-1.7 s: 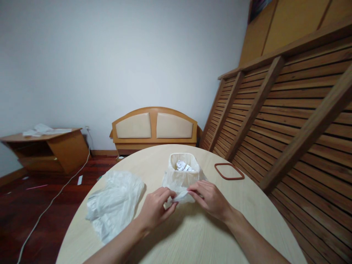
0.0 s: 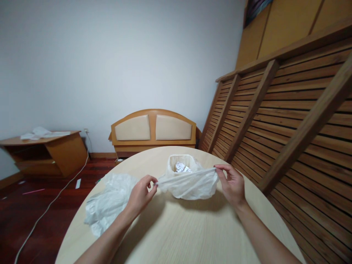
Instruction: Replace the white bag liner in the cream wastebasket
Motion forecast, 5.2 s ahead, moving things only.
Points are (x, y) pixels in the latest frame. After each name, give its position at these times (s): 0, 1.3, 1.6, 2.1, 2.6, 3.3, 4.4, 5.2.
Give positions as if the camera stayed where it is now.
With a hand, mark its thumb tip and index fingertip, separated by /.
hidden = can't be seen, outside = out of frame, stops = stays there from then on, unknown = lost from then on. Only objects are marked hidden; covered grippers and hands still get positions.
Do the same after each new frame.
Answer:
white bag liner with crumpled paper: (186, 180) (180, 184) (180, 186) (177, 198) (179, 203) (178, 205) (180, 199) (187, 195)
small cream wastebasket: (181, 175) (182, 178) (182, 183) (179, 200) (179, 207) (178, 205) (182, 207) (185, 208)
left hand: (156, 185)/(157, 185) (155, 181)/(160, 177) (154, 179)/(158, 173) (158, 190)/(167, 179) (172, 208)/(180, 204) (154, 188)/(159, 182) (169, 200)/(171, 201) (172, 201)/(170, 200)
right hand: (217, 169)/(214, 168) (197, 178)/(193, 174) (197, 180)/(194, 180) (191, 191)/(187, 191) (188, 194)/(184, 191) (196, 187)/(190, 190) (181, 210)/(180, 192) (199, 189)/(197, 191)

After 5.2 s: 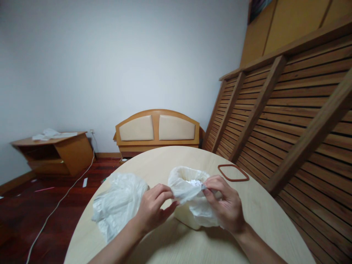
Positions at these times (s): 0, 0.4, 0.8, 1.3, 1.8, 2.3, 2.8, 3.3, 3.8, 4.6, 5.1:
white bag liner with crumpled paper: (192, 194) (192, 195) (189, 191) (193, 193) (197, 195) (193, 203) (194, 214) (195, 215) (206, 206) (203, 179) (208, 175)
small cream wastebasket: (190, 207) (190, 207) (190, 207) (190, 207) (190, 207) (182, 218) (182, 221) (182, 220) (181, 215) (172, 186) (177, 182)
left hand: (177, 200)/(175, 199) (179, 203)/(178, 198) (162, 186)/(165, 185) (166, 186)/(167, 184) (168, 193)/(170, 187) (157, 177)/(159, 167) (177, 212)/(187, 197) (177, 214)/(187, 198) (175, 215)/(179, 200) (164, 181)/(166, 175) (169, 171)/(172, 159)
right hand: (204, 188)/(202, 191) (207, 194)/(205, 196) (200, 190)/(199, 192) (204, 181)/(204, 183) (205, 173)/(205, 176) (199, 179)/(198, 183) (192, 194)/(188, 188) (192, 194)/(188, 195) (223, 167)/(219, 167) (229, 159)/(229, 158) (226, 144)/(227, 144)

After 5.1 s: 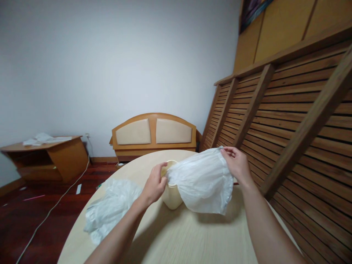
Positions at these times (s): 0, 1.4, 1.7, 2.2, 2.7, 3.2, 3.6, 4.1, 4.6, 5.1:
white bag liner with crumpled paper: (202, 180) (198, 195) (200, 187) (201, 198) (198, 200) (200, 194) (197, 174) (213, 167) (209, 186) (196, 210)
small cream wastebasket: (172, 188) (170, 184) (170, 184) (171, 183) (173, 184) (174, 184) (177, 186) (173, 176) (170, 171) (167, 172)
left hand: (164, 177)/(167, 165) (186, 187)/(186, 168) (185, 184)/(185, 166) (182, 180)/(184, 172) (181, 180)/(183, 175) (182, 178)/(182, 168) (180, 176)/(169, 154) (175, 170)/(165, 157) (167, 166)/(165, 157) (184, 203)/(182, 179)

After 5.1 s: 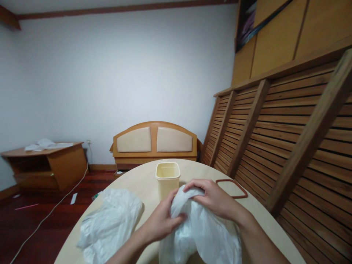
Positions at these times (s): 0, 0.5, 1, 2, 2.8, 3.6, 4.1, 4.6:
white bag liner with crumpled paper: (197, 226) (188, 220) (190, 224) (183, 214) (182, 218) (186, 218) (187, 226) (182, 226)
left hand: (185, 217)/(183, 191) (175, 230)/(181, 211) (170, 236)/(181, 211) (179, 233)/(181, 223) (174, 221)/(178, 224) (187, 237)/(191, 221) (181, 235)/(181, 214) (173, 225)/(167, 208)
right hand: (194, 197)/(182, 191) (218, 218)/(199, 202) (223, 225)/(199, 204) (220, 218)/(212, 193) (212, 222)/(207, 190) (212, 203)/(207, 191) (203, 244)/(204, 213) (185, 251)/(181, 209)

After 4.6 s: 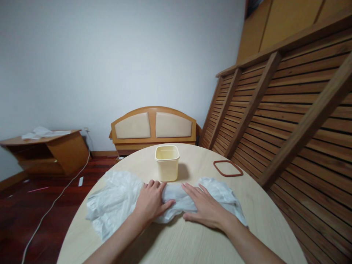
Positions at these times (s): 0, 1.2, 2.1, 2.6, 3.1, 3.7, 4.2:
white bag liner with crumpled paper: (181, 199) (181, 201) (180, 204) (180, 206) (182, 208) (183, 206) (189, 203)
left hand: (172, 199)/(166, 186) (165, 217)/(164, 178) (154, 190)/(155, 192) (179, 220)/(176, 198) (186, 220)/(186, 201) (183, 217)/(177, 212) (189, 227)/(188, 189)
right hand: (184, 219)/(180, 186) (175, 224)/(174, 184) (189, 221)/(177, 192) (182, 230)/(175, 197) (184, 219)/(179, 201) (212, 196)/(203, 191) (213, 196)/(201, 194)

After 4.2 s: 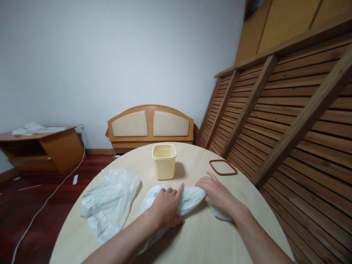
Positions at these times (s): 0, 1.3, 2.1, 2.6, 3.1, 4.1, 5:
white bag liner with crumpled paper: (184, 200) (181, 198) (187, 194) (166, 181) (166, 178) (172, 193) (171, 193)
left hand: (184, 223)/(184, 187) (176, 200)/(181, 198) (187, 210)/(186, 181) (179, 177)/(178, 179) (171, 147)/(173, 156) (183, 177)/(185, 163) (187, 177)/(185, 174)
right hand: (207, 193)/(197, 192) (183, 208)/(175, 192) (208, 196)/(200, 193) (198, 175)/(188, 170) (187, 168)/(179, 159) (189, 174)/(181, 175) (191, 164)/(183, 164)

